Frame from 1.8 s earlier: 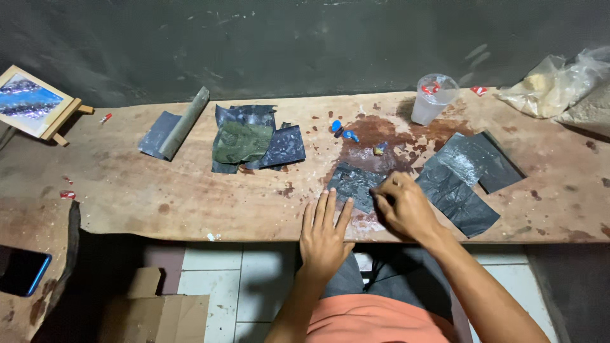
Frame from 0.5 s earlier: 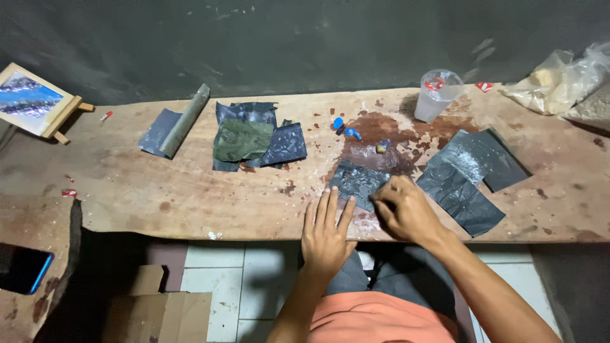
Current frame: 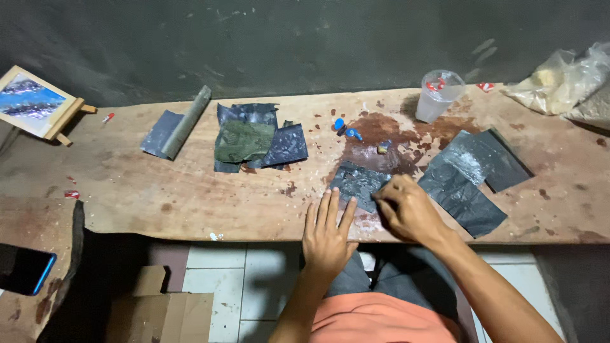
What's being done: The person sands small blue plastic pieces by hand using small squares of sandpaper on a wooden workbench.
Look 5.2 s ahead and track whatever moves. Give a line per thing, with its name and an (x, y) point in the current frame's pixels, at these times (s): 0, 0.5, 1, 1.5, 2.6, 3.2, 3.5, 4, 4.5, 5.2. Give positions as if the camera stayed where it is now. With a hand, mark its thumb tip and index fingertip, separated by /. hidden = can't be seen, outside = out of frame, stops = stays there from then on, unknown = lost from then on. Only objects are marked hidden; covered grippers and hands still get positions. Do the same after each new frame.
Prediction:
small dark speckled sandpaper square: (358, 185) (358, 186) (358, 186) (358, 185) (357, 184) (361, 186) (369, 190) (309, 173) (258, 169) (258, 169)
creased rectangular sandpaper: (463, 197) (463, 197) (463, 197) (463, 197) (463, 197) (463, 197) (463, 197) (463, 197) (463, 197) (451, 184)
small blue plastic piece: hidden hidden hidden hidden (380, 187) (386, 190) (446, 182) (495, 183) hidden hidden
left hand: (354, 236)/(354, 200) (355, 232)/(355, 200) (354, 236)/(354, 201) (355, 245)/(355, 200) (355, 245)/(355, 199) (361, 199)/(342, 173) (359, 181)/(349, 155) (307, 163)/(307, 145) (349, 157)/(335, 137) (427, 191)/(421, 158)
right hand: (380, 203)/(379, 201) (384, 195)/(382, 193) (386, 190)/(386, 187) (384, 189)/(381, 184) (383, 187)/(380, 184) (389, 194)/(384, 188) (450, 186)/(446, 178) (497, 189)/(495, 181) (521, 199)/(520, 194) (458, 197)/(454, 191)

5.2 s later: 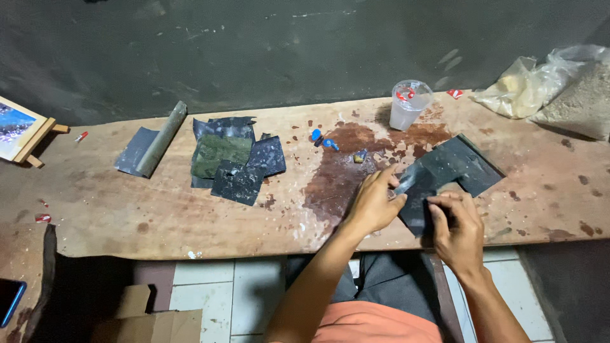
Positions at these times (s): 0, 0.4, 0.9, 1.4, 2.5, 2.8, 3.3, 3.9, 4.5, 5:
creased rectangular sandpaper: (417, 195) (360, 182) (315, 207) (310, 206) (302, 199) (302, 202) (290, 202) (317, 194) (328, 201) (327, 206)
dusty grey-green sandpaper square: (443, 164) (443, 164) (443, 164) (443, 164) (418, 181) (390, 188) (394, 189) (400, 192) (460, 192) (460, 192)
dark sandpaper with curled edge: (478, 166) (478, 166) (478, 166) (478, 166) (478, 166) (478, 166) (478, 166) (478, 166) (456, 156) (413, 182)
small blue plastic piece: hidden hidden (405, 193) (420, 195) hidden hidden hidden hidden hidden hidden
left hand: (404, 199)/(397, 166) (356, 183)/(351, 169) (303, 189)/(327, 171) (296, 189)/(316, 169) (288, 185)/(319, 169) (290, 188)/(313, 171) (280, 186)/(304, 167) (325, 194)/(321, 165) (349, 214)/(337, 181) (336, 202)/(329, 177)
right hand: (433, 203)/(429, 198) (359, 208)/(354, 205) (403, 197)/(400, 192) (423, 198)/(417, 190) (442, 186)/(437, 170) (421, 190)/(407, 173) (423, 189)/(410, 172) (433, 196)/(427, 183) (455, 173)/(455, 169) (441, 182)/(433, 174)

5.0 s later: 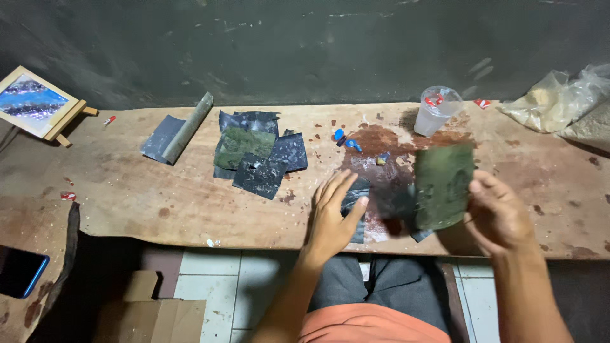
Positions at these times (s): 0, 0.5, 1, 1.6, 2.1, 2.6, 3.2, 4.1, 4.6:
creased rectangular sandpaper: (356, 202) (342, 196) stops
dark sandpaper with curled edge: (443, 186) (391, 198) (354, 181) (382, 205) (381, 213) (382, 214) (391, 214) stops
small blue plastic piece: hidden hidden hidden hidden hidden hidden (419, 162) (413, 182) (410, 192)
left hand: (363, 200)/(356, 175) (372, 210)/(373, 203) (342, 191)/(337, 182) (373, 219)/(378, 217) (389, 253)/(384, 233) (390, 270)/(382, 248) (396, 227)/(393, 206) (397, 229)/(392, 200) (398, 232)/(394, 202)
right hand: (470, 187)/(462, 180) (417, 196)/(408, 190) (401, 198)/(397, 188) (466, 194)/(456, 186) (407, 212)/(401, 203) (408, 221)/(404, 212) (424, 168)/(420, 154) (442, 100)/(443, 99) (415, 195)/(416, 189)

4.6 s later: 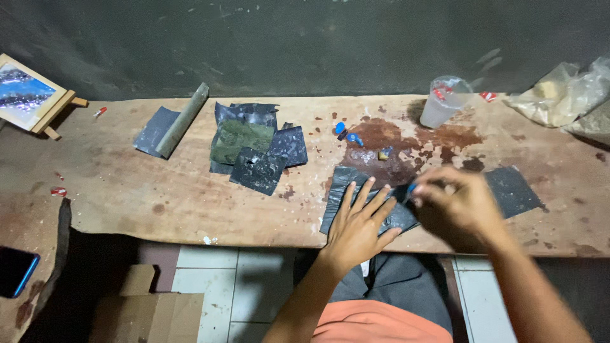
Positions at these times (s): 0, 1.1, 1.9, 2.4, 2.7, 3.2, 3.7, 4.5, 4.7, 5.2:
right hand: (417, 192)/(418, 187) (405, 223)/(405, 221) (405, 205)/(404, 205) (410, 219)/(409, 217) (405, 189)/(407, 188) (406, 199)/(407, 199) (409, 216)/(410, 216) (407, 203)/(410, 202) (404, 191)/(407, 188) (405, 197)/(408, 196)

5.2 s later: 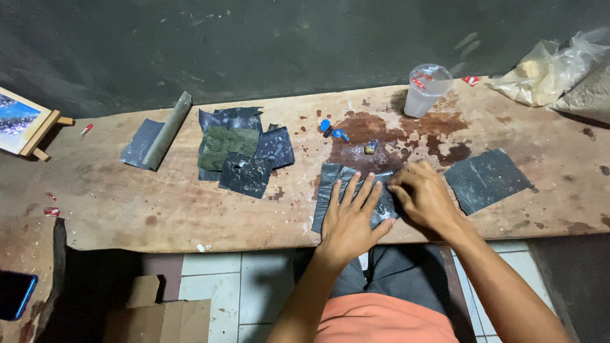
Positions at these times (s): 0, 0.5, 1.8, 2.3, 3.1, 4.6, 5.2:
right hand: (392, 190)/(395, 188) (398, 205)/(397, 202) (423, 169)/(413, 148) (393, 196)/(391, 194) (394, 184)/(394, 182) stops

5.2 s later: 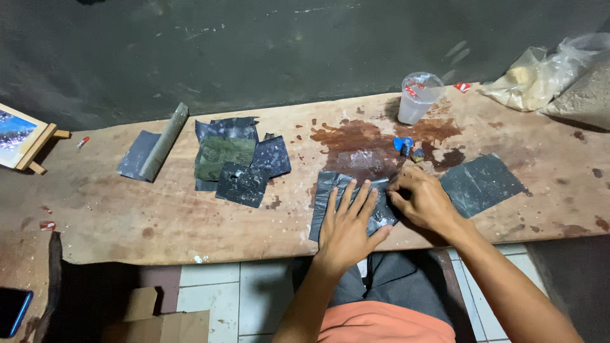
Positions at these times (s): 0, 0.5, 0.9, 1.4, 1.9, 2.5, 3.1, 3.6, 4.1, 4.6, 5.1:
right hand: (389, 194)/(393, 192) (390, 192)/(392, 192) (395, 213)/(397, 213) (394, 212)/(399, 212) (389, 195)/(393, 194) (389, 194)/(392, 191) (389, 190)/(392, 189) (388, 190)/(390, 189) (396, 210)/(399, 210) (398, 209)/(402, 209) (389, 185)/(390, 186)

